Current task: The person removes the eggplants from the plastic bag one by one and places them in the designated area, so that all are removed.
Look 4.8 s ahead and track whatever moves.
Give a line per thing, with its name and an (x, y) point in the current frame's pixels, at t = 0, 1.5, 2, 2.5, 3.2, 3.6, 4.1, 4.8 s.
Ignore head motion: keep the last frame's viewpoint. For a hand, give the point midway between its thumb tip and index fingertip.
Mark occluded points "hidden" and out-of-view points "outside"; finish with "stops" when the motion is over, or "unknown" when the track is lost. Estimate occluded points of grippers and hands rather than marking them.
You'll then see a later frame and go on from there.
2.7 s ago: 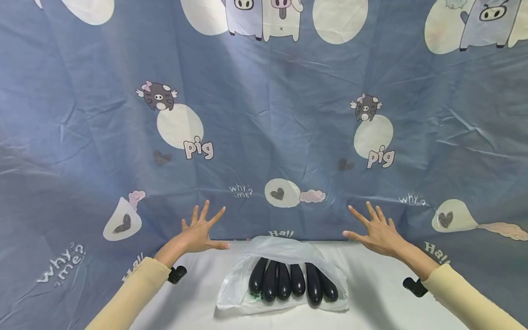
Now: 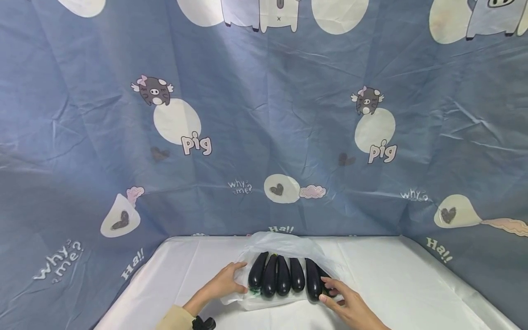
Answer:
white plastic bag: (283, 270) (291, 270) stops
left hand: (242, 277) (241, 274) (248, 275) (249, 279) (249, 276) (246, 285) stops
right hand: (316, 287) (318, 290) (320, 286) (324, 279) (327, 275) (330, 279) (332, 274) (333, 270)

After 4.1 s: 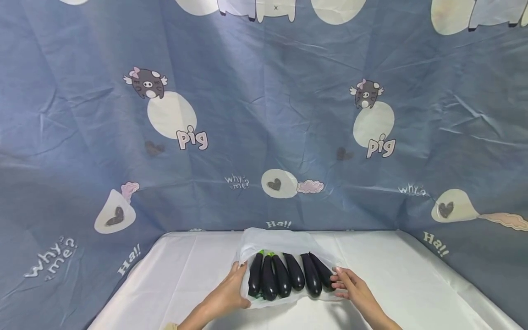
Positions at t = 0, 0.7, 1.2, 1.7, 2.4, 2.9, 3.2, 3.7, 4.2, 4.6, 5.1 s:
right hand: (329, 270) (330, 265) (331, 265) (327, 273) (326, 278) (324, 278) (323, 278) (324, 279) (326, 280) stops

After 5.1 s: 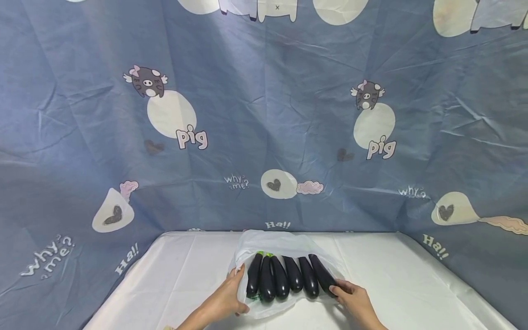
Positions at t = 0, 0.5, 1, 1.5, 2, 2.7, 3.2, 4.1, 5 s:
dark purple eggplant: (323, 275) (322, 275) (323, 277) (324, 280) (329, 284) (336, 274) (348, 260) (359, 257) (357, 260)
right hand: (327, 284) (329, 284) (329, 286) (331, 289) (336, 293) (345, 282) (355, 268) (362, 263) (361, 268)

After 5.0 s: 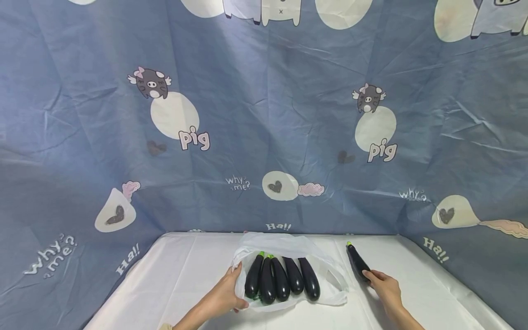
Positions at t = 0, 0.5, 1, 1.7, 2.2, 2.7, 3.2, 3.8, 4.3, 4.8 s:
right hand: (361, 270) (362, 272) (361, 272) (366, 264) (366, 257) (351, 254) (339, 257) (326, 265) (318, 272) (313, 276)

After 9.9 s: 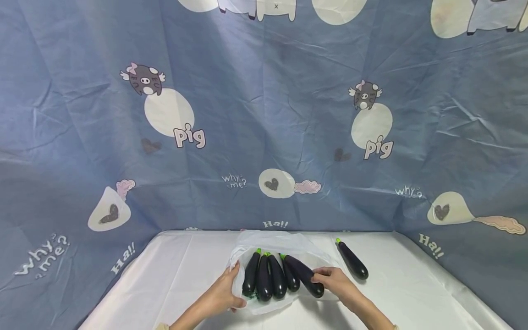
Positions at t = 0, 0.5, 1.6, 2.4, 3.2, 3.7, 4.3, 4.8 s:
dark purple eggplant: (304, 276) (307, 278) (321, 262) (340, 254) (355, 251) (363, 250) (367, 255) (366, 258)
right hand: (307, 276) (311, 276) (326, 264) (343, 257) (359, 256) (367, 257) (370, 257) (369, 262)

